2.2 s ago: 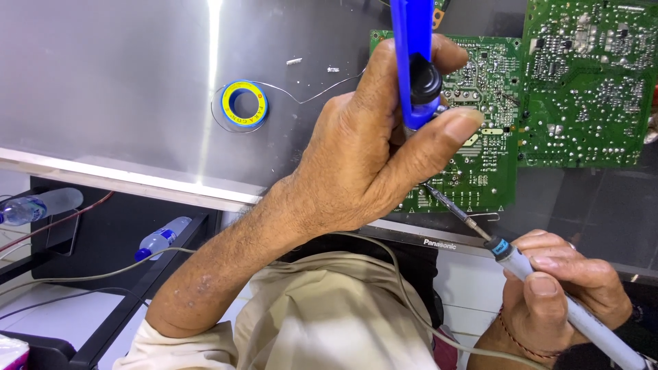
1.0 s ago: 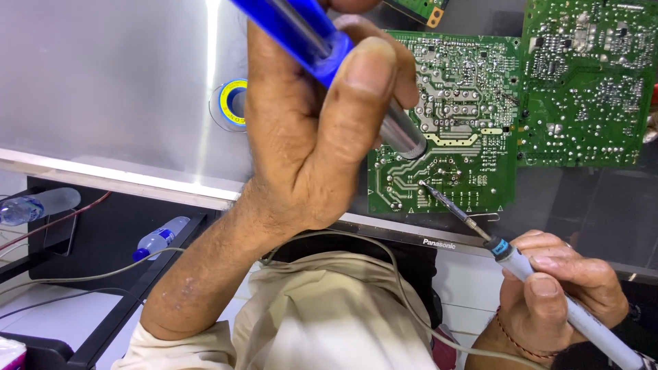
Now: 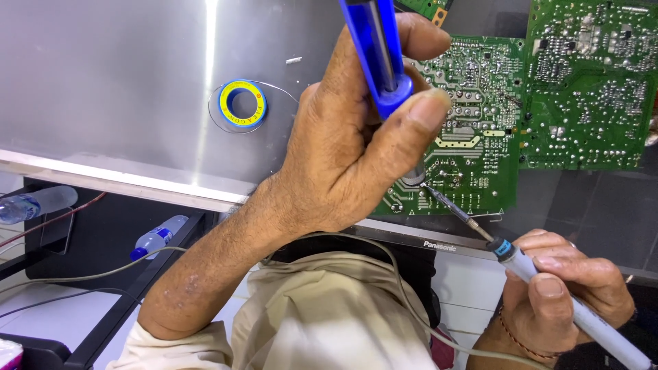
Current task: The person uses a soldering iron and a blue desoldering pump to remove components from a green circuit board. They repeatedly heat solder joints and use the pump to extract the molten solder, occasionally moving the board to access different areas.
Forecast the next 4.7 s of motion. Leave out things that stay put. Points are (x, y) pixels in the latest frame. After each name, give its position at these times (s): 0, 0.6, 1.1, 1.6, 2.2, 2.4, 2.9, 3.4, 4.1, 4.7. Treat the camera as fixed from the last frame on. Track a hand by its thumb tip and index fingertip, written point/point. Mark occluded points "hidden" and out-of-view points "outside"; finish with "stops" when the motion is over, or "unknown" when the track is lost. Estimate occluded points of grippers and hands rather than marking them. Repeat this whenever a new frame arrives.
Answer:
blue desoldering pump: (391, 95) (400, 103) (376, 77) (370, 89) (433, 69) (453, 63) (380, 69) (433, 103) (371, 74) (343, 88)
left hand: (431, 99)/(433, 46) (438, 112)/(432, 56) (420, 80)/(413, 26) (310, 30)/(397, 80) (626, 33)/(567, 30) (546, 99)/(511, 24) (443, 79)/(414, 2) (492, 136)/(459, 59) (423, 75)/(408, 29) (406, 96)/(373, 25)

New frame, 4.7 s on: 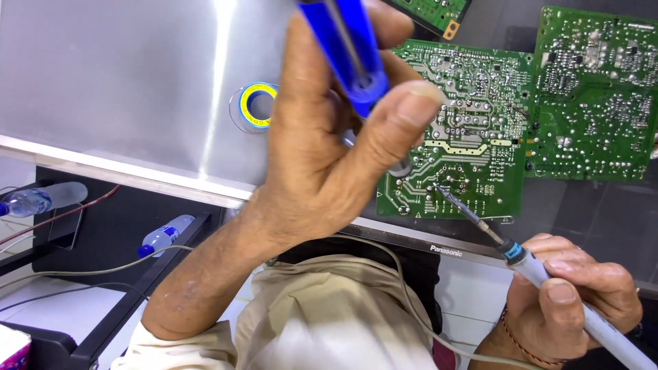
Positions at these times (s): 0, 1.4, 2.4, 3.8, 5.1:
blue desoldering pump: (365, 90) (348, 68) (471, 113) (483, 112) (474, 67)
soldering iron with grey handle: (536, 273) (546, 281) (527, 279) (520, 293) (520, 285)
left hand: (425, 98)/(395, 33) (423, 63)/outside (517, 136)/(497, 56) (536, 146)/(510, 71) (526, 91)/(500, 32)
right hand: (556, 280)/(557, 268) (567, 287)/(568, 278) (535, 288)/(548, 280) (521, 284)/(527, 283) (514, 281)/(524, 274)

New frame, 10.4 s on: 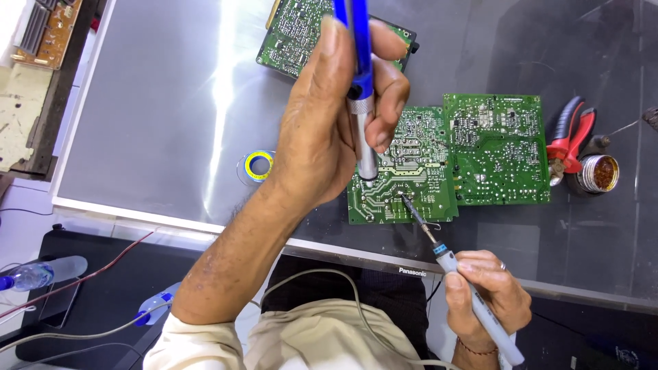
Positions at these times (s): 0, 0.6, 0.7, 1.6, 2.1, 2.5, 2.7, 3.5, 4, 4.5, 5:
blue desoldering pump: (360, 84) (361, 83) (360, 81) (405, 78) (416, 100) (420, 111) (420, 112) (418, 110) (419, 110) (408, 103) (394, 96)
left hand: (330, 34)/(398, 53) (345, 4)/(378, 98) (352, 18)/(419, 45) (429, 84)/(425, 56) (437, 116)/(432, 88) (442, 126)/(438, 102) (442, 126)/(437, 105) (438, 126)/(436, 104) (439, 128)/(441, 98) (427, 105)/(427, 97) (415, 97)/(413, 88)

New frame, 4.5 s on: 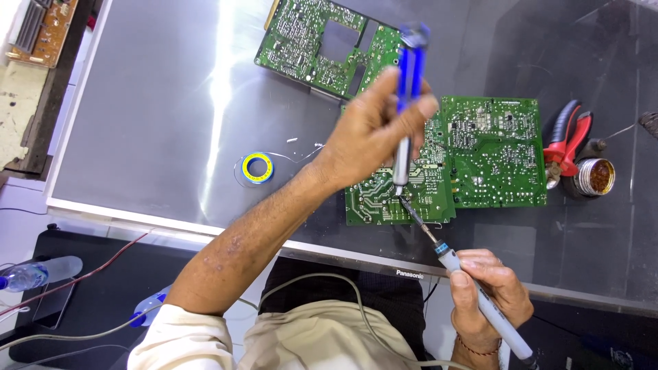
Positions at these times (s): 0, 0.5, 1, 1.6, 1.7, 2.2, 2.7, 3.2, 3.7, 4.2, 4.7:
blue desoldering pump: (407, 105) (393, 98) (398, 103) (360, 75) (352, 86) (353, 91) (378, 77) (401, 106) (399, 118) (395, 120) (361, 98)
soldering iron with grey handle: (460, 274) (455, 277) (455, 276) (453, 277) (450, 279) (452, 279) (457, 275) (474, 264) (473, 267) stops
left hand: (427, 108)/(427, 99) (415, 99)/(413, 90) (420, 106)/(413, 98) (353, 26)/(390, 54) (341, 22)/(373, 107) (353, 24)/(369, 113) (393, 68)/(409, 57) (425, 117)/(415, 101) (423, 130)/(414, 116) (416, 130)/(408, 122) (379, 92)/(377, 93)
right hand: (458, 272)/(465, 270) (452, 277)/(461, 273) (450, 278)/(461, 273) (447, 279)/(460, 275) (442, 280)/(455, 277) (444, 278)/(455, 276) (455, 275)/(464, 273) (474, 259)/(479, 259) stops

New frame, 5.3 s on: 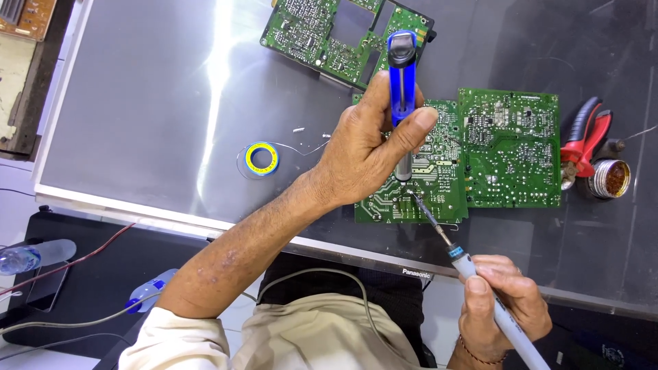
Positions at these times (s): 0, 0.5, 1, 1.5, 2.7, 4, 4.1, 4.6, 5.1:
blue desoldering pump: (403, 111) (405, 112) (410, 112) (405, 86) (420, 73) (444, 152) (444, 149) (448, 152) (340, 125)
left hand: (426, 117)/(417, 112) (429, 119)/(416, 113) (436, 123)/(421, 111) (423, 86)/(439, 72) (448, 82)/(441, 49) (427, 160)/(429, 153) (419, 154)/(425, 152) (429, 164)/(420, 155) (323, 146)/(321, 144)

